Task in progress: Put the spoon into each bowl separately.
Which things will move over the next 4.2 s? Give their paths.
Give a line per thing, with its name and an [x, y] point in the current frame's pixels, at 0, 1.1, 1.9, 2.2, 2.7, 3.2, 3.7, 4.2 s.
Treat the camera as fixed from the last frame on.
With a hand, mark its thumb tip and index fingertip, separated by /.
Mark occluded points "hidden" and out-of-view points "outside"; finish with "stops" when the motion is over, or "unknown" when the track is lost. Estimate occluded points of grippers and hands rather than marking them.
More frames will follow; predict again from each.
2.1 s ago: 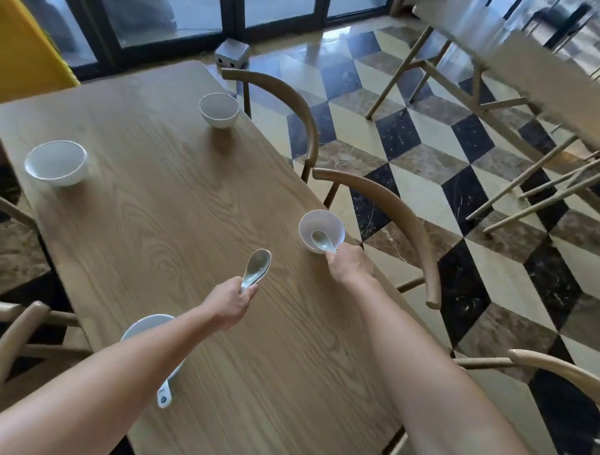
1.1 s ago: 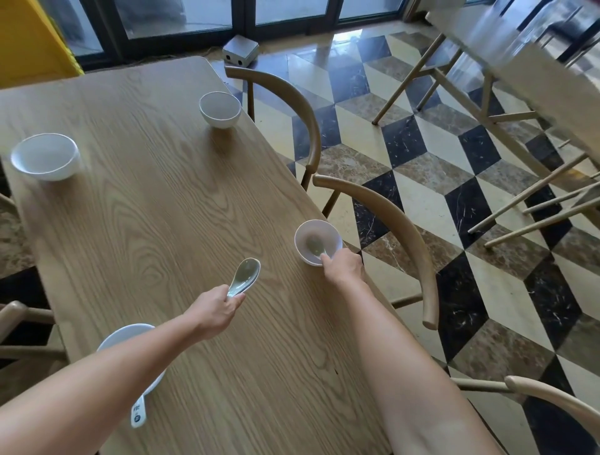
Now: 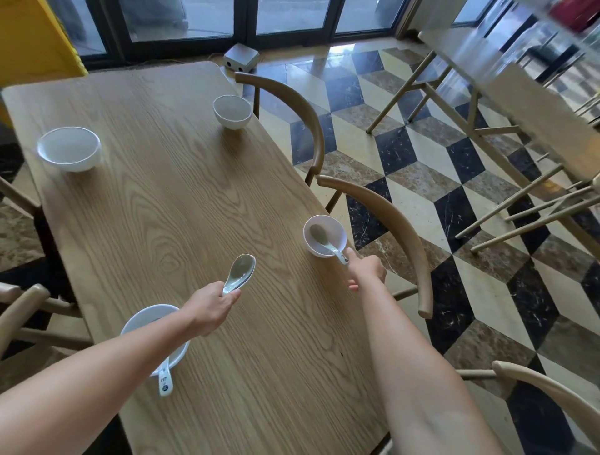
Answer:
white ceramic spoon: hidden outside outside outside outside outside [24, 137] [34, 126]
pale green ceramic spoon: [238, 275] outside outside outside outside outside outside [7, 94]
left hand: [238, 287]/[226, 301] outside outside outside outside outside outside outside
right hand: [349, 249]/[355, 266] outside outside outside outside outside [41, 154]/[41, 168] [47, 144]/[39, 145]

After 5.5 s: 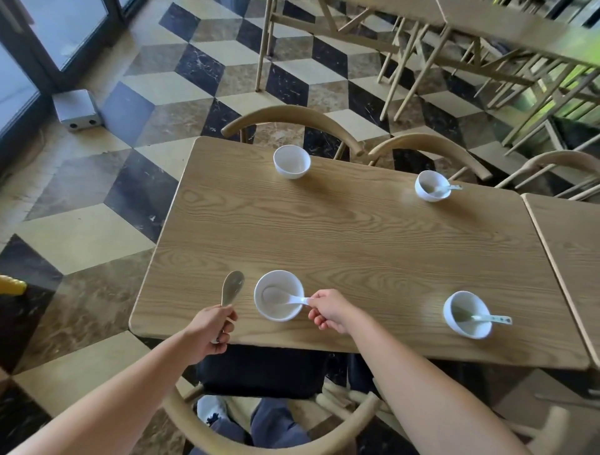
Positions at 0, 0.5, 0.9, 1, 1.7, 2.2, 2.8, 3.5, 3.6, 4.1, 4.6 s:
pale green ceramic spoon: [230, 293] [231, 290] [242, 279] [242, 280] [301, 263] [327, 207] [314, 161] [292, 162] [292, 162] [295, 164] [298, 164]
left hand: [230, 309]/[235, 319] [231, 306]/[236, 318] [241, 296]/[245, 308] [240, 297]/[244, 309] [302, 288]/[303, 291] [344, 243]/[339, 253] [274, 216]/[252, 196] [271, 219]/[251, 203] stops
right hand: [309, 304]/[309, 306] [309, 304]/[310, 305] [318, 305]/[318, 304] [319, 304]/[318, 302] [296, 263]/[308, 278] [322, 219]/[333, 226] [325, 164]/[327, 165] [301, 164]/[306, 164] [302, 164]/[306, 165] [310, 166]/[311, 166] [317, 173]/[326, 166]

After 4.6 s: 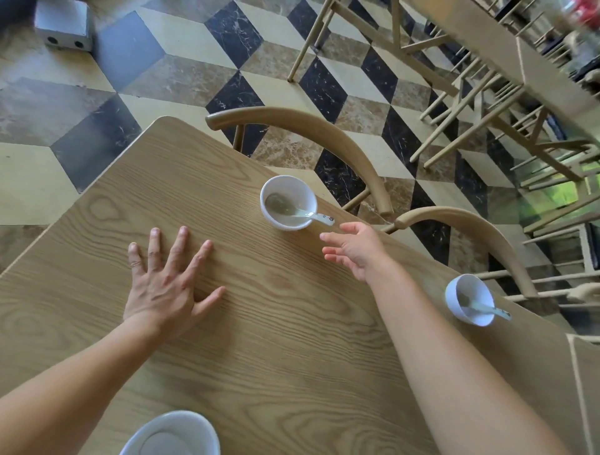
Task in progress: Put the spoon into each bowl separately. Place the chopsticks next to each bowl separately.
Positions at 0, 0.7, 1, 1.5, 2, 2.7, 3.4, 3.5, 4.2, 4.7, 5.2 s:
left hand: [223, 287]/[203, 243] outside outside unknown
right hand: [321, 238]/[337, 229] outside outside unknown

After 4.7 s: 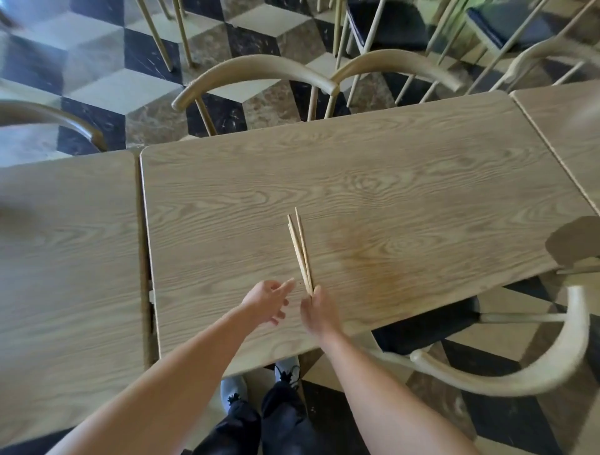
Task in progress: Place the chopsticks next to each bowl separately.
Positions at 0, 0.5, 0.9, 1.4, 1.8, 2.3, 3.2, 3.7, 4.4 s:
bundle of wooden chopsticks: [303, 258] [191, 286] [110, 387] outside outside outside outside outside outside
left hand: [294, 279]/[289, 294] [207, 286]/[212, 287] [107, 369]/[117, 365] outside outside outside outside outside outside
right hand: [307, 291]/[307, 296] [201, 330]/[203, 307] [122, 420]/[124, 416] outside outside outside outside outside outside

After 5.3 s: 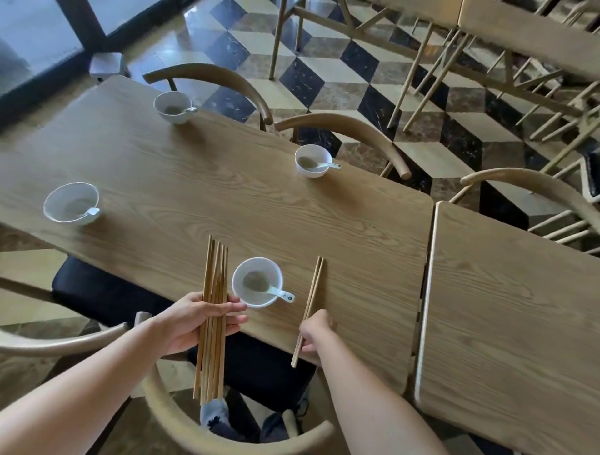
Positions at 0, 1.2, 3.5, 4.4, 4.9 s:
bundle of wooden chopsticks: [213, 321] [202, 321] [210, 329] [279, 332] [304, 370]
pair of wooden chopsticks: [308, 311] [305, 312] [316, 303] [321, 290] [321, 290]
left hand: [240, 314]/[242, 307] [226, 308]/[230, 304] [235, 318]/[235, 312] [295, 321]/[301, 315] [335, 359]/[345, 369]
right hand: [306, 332]/[306, 328] [311, 322]/[306, 319] [319, 308]/[321, 308] [322, 324]/[324, 330] [329, 345]/[329, 348]

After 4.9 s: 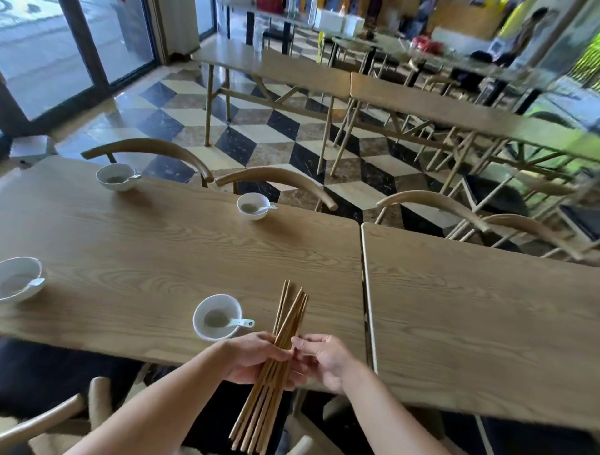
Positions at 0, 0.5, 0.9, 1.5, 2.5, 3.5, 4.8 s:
bundle of wooden chopsticks: [270, 372] [252, 386] [235, 370] [264, 332] [254, 293] [244, 256] [241, 263]
pair of wooden chopsticks: hidden [281, 370] [275, 338] [293, 310] [307, 249] [291, 235] [291, 238]
left hand: [295, 356]/[304, 362] [279, 380]/[285, 383] [264, 364]/[266, 364] [289, 338]/[287, 335] [272, 279]/[276, 281] [256, 238]/[258, 245] [248, 246]/[255, 249]
right hand: [288, 344]/[289, 348] [288, 346]/[294, 346] [284, 317]/[290, 315] [298, 290]/[302, 288] [304, 252]/[311, 247] [290, 238]/[294, 235] [292, 236]/[293, 236]

